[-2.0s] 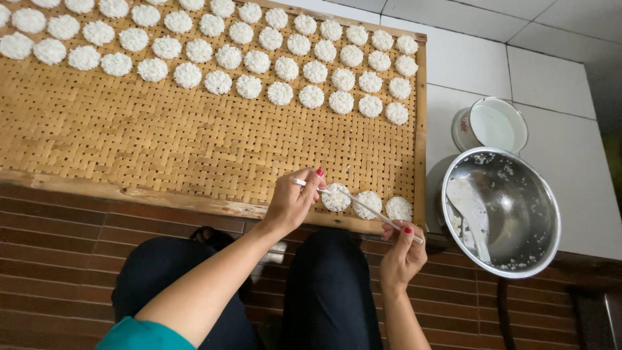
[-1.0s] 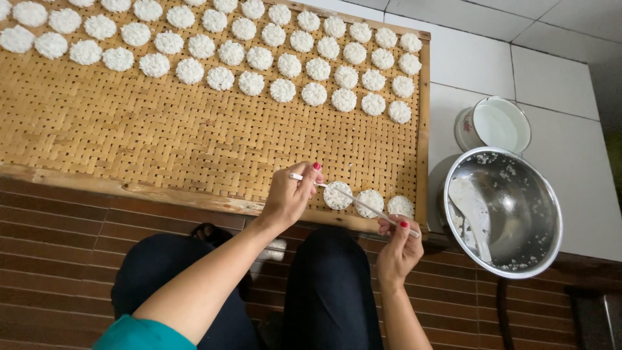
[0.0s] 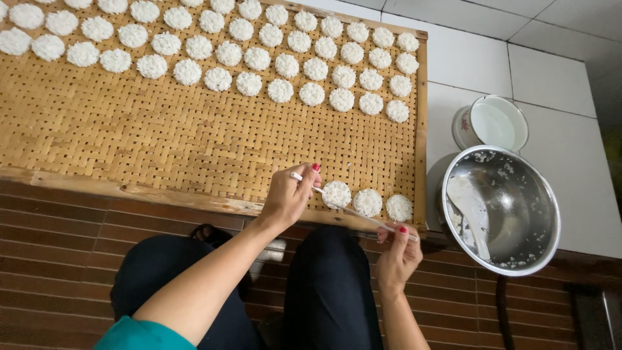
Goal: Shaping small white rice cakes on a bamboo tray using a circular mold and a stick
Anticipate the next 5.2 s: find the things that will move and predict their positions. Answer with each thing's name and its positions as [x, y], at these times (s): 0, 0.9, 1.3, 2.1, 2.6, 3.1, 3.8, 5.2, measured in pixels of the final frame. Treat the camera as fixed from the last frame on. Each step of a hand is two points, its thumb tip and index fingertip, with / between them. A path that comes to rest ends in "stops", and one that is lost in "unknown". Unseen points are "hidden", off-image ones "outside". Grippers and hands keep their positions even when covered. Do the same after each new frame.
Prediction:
white chopstick: [377, 223] [387, 223] [382, 218] [378, 210] [377, 208] [392, 227] [388, 228] [380, 221]
right hand: [400, 229]/[393, 226] [412, 233]/[402, 229] [406, 228]/[398, 224] [405, 218]/[390, 216] [403, 216]/[388, 213] [415, 236]/[403, 233] [407, 236]/[397, 234] [397, 231]/[388, 228]

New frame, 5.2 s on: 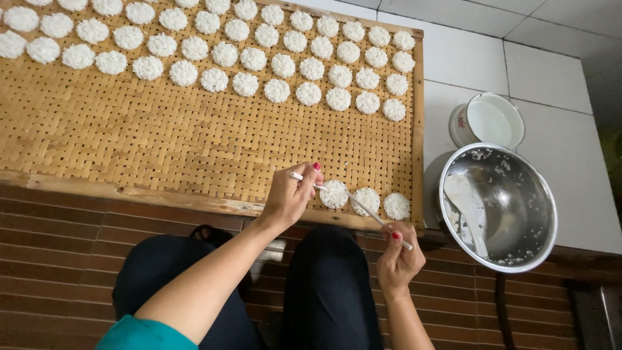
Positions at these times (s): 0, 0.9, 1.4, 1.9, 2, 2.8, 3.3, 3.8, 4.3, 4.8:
white chopstick: [307, 182] [307, 181] [305, 180] [299, 172] [295, 169] [302, 169] [302, 170] [299, 167] [296, 161] [293, 160]
white chopstick: [378, 220] [372, 219] [375, 211] [301, 183] [298, 180] [304, 181] [303, 180] [302, 178] [299, 171] [297, 171]
left hand: [318, 172]/[323, 182] [319, 170]/[324, 182] [318, 168]/[324, 179] [294, 148]/[301, 162] [291, 144]/[299, 159] [298, 146]/[306, 161] [298, 146]/[306, 161] [296, 144]/[303, 159] [289, 136]/[297, 152] [286, 135]/[295, 150]
right hand: [395, 230]/[386, 227] [397, 229]/[386, 224] [387, 231]/[383, 223] [355, 195]/[354, 182] [374, 171]/[370, 159] [347, 161]/[348, 159] [464, 178]/[457, 167] [452, 195]/[449, 187] [374, 211]/[383, 180] [364, 209]/[376, 177]

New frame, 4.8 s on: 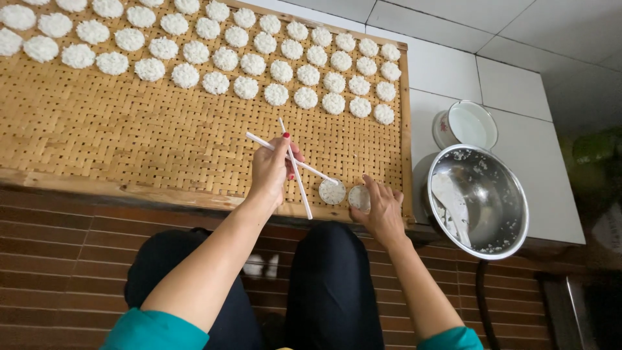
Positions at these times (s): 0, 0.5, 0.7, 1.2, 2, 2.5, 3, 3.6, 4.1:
white chopstick: [293, 158] [292, 160] [294, 159] [295, 158] [293, 158] [270, 142] [275, 143] stops
white chopstick: [295, 169] [296, 169] [297, 170] [297, 170] [297, 168] [275, 152] [280, 153] [283, 154] [278, 154]
circular ring mold: [361, 197] [360, 198] [360, 198] [360, 198] [362, 193] [301, 189] stops
left hand: [286, 135]/[294, 149] [288, 137]/[296, 150] [289, 137]/[298, 149] [290, 137]/[299, 149] [288, 136]/[297, 149] [261, 120]/[271, 131] [267, 121]/[278, 132] [270, 121]/[281, 134] [265, 117]/[272, 131]
right hand: [355, 208]/[366, 177] [351, 208]/[364, 186] [350, 209]/[363, 187] [352, 205]/[358, 190] [349, 198]/[366, 177] [295, 201]/[302, 171] [321, 196]/[322, 165] [319, 203]/[324, 170] [324, 182]/[320, 175]

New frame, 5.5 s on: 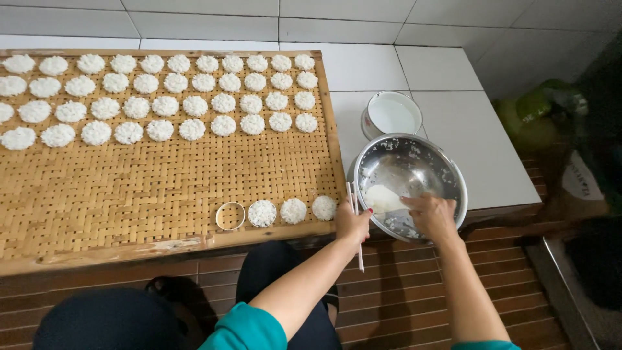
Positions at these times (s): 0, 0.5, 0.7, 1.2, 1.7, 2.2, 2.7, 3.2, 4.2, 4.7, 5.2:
white chopstick: [351, 220] [349, 218] [351, 218] [351, 219] [319, 223] [173, 224] [160, 216] [157, 214] [195, 221] [205, 222] [184, 200]
white chopstick: [358, 227] [356, 226] [357, 227] [357, 227] [323, 231] [182, 221] [164, 211] [166, 205] [221, 211] [229, 207] [277, 214]
white plastic rice paddle: [397, 203] [393, 204] [388, 194] [395, 197] [390, 191] [260, 203] [242, 203] [232, 204] [399, 196] [388, 205] [388, 205]
left hand: [367, 210]/[358, 204] [362, 207]/[358, 202] [363, 208]/[361, 203] [363, 209]/[361, 205] [324, 197]/[332, 206] [160, 194]/[170, 196] [142, 185]/[155, 183] [139, 183]/[153, 182] [200, 189]/[209, 193] [202, 186]/[217, 193] [177, 183]/[193, 194]
right hand: [413, 212]/[406, 204] [407, 217]/[402, 204] [403, 207]/[393, 193] [409, 213]/[408, 201] [409, 209]/[407, 194] [288, 212]/[278, 199] [276, 208]/[260, 202] [269, 213]/[253, 206] [411, 190]/[424, 197] [233, 226]/[227, 216] [291, 205]/[285, 209]

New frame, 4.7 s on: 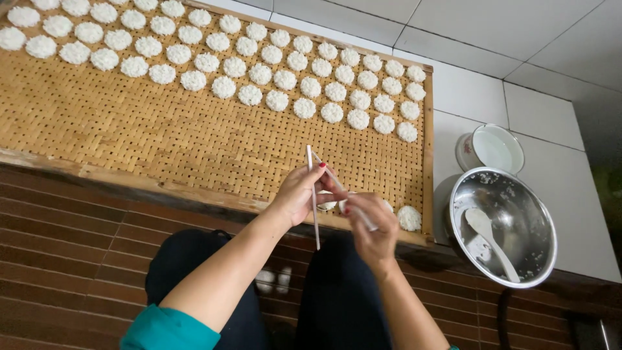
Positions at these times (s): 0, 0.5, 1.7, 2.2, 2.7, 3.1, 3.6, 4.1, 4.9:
white chopstick: [314, 197] [305, 171] [302, 172] [304, 171] [304, 170] [304, 170] [305, 170] [308, 172] [314, 177]
white chopstick: [344, 191] [376, 211] [358, 190] [351, 185] [350, 187] [348, 188] [349, 187] [358, 193] [361, 202]
left hand: [323, 164]/[332, 174] [306, 154]/[313, 168] [304, 158]/[307, 167] [308, 162]/[310, 167] [309, 161]/[311, 168] [308, 161]/[311, 168] [309, 161]/[312, 168] [314, 161]/[317, 168] [323, 173]/[323, 177]
right hand: [345, 210]/[344, 199] [394, 207]/[386, 209] [373, 184]/[366, 186] [365, 178]/[360, 182] [368, 181]/[363, 184] [365, 183]/[359, 186] [366, 182]/[359, 185] [375, 187]/[368, 188] [384, 200]/[378, 201]

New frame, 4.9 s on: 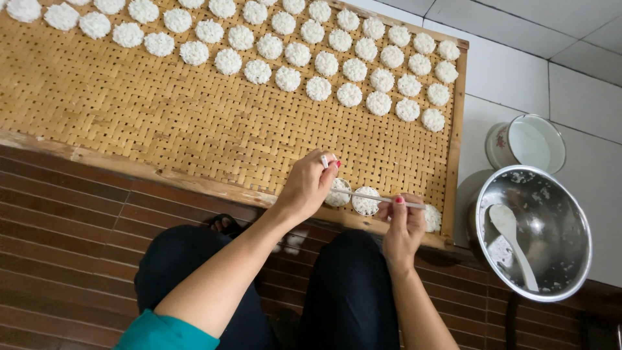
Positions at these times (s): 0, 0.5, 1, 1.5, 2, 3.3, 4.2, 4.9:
white chopstick: [377, 198] [380, 197] [385, 194] [390, 201] [400, 206] [387, 195] [376, 204] [382, 205]
right hand: [403, 197]/[395, 198] [405, 194]/[398, 196] [407, 193]/[398, 192] [417, 197]/[411, 197] [426, 202]/[422, 204] [412, 194]/[406, 194] [403, 198]/[398, 200] [410, 198]/[407, 199]

